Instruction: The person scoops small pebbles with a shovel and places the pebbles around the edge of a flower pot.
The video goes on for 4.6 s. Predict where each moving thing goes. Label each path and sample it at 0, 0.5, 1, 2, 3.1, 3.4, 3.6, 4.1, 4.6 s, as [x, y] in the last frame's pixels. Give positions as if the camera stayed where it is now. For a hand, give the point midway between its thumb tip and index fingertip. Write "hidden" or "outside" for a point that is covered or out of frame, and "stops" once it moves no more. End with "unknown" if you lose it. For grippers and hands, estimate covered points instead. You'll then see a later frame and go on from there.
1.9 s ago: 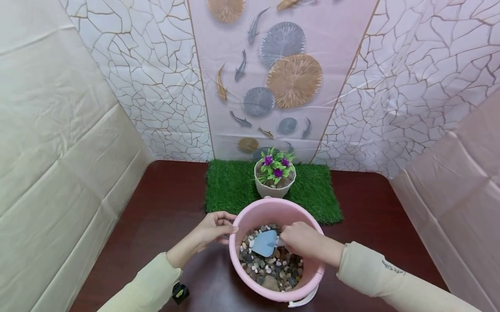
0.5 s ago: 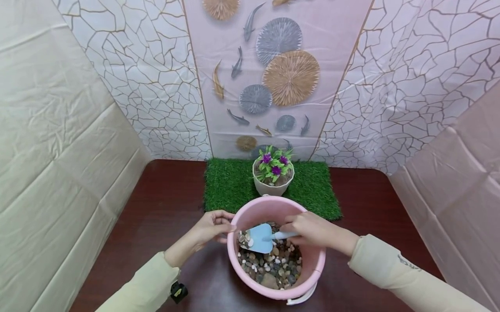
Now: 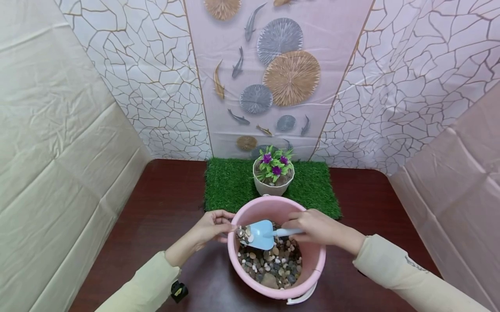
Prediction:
small light blue shovel: [268, 234] [271, 229] [279, 222] [296, 205] [308, 192] [310, 190] [309, 188] [309, 186] [306, 183]
right hand: [291, 231] [295, 228] [304, 222] [321, 207] [330, 195] [331, 193] [330, 192] [328, 189] [326, 186]

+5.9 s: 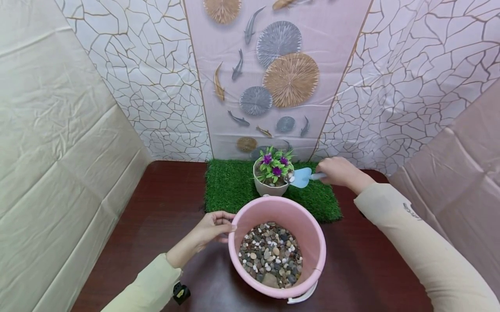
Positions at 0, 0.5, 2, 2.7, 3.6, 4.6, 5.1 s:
small light blue shovel: [306, 177] [307, 173] [310, 187] [294, 209] [285, 236] [281, 235] [290, 236]
right hand: [326, 179] [329, 175] [335, 190] [321, 208] [307, 232] [304, 228] [306, 234]

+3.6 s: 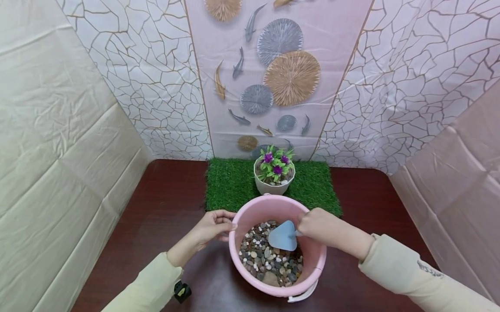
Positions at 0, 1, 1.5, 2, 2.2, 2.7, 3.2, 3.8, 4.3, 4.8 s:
small light blue shovel: [286, 235] [282, 234] [291, 235] [283, 236] [281, 237] [266, 241] [275, 245] [268, 247] [267, 238] [270, 231]

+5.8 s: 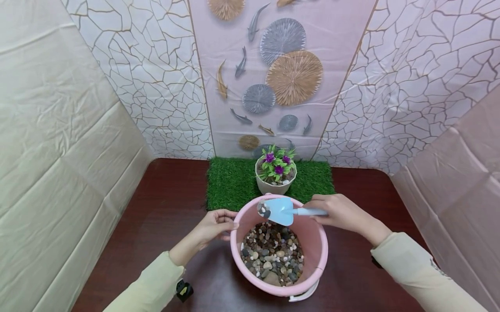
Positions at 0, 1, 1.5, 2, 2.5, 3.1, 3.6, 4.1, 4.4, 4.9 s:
small light blue shovel: [287, 211] [310, 192] [315, 186] [317, 181] [313, 174] [310, 170] [309, 168] [312, 168] [315, 169] [321, 172]
right hand: [312, 213] [333, 196] [336, 191] [336, 185] [331, 177] [327, 174] [326, 173] [329, 173] [333, 175] [340, 178]

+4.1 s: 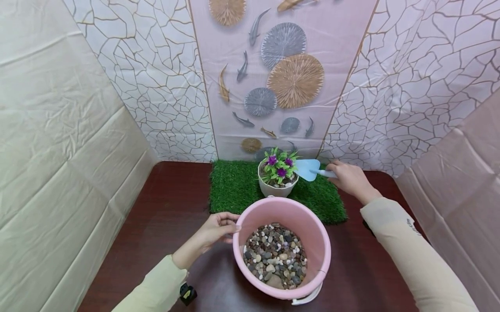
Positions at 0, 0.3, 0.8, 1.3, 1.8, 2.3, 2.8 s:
small light blue shovel: [314, 171] [317, 171] [324, 174] [326, 179] [311, 188] [297, 204] [291, 218]
right hand: [332, 176] [336, 177] [343, 180] [346, 188] [334, 195] [322, 208] [317, 219]

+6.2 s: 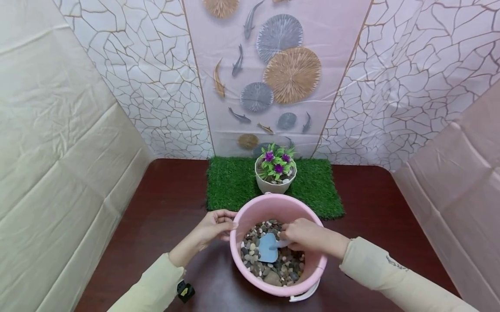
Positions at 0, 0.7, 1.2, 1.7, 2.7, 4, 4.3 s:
small light blue shovel: [272, 247] [270, 240] [273, 234] [282, 227] [313, 197] [319, 177] [316, 176]
right hand: [291, 243] [291, 236] [295, 230] [306, 225] [335, 201] [338, 182] [334, 179]

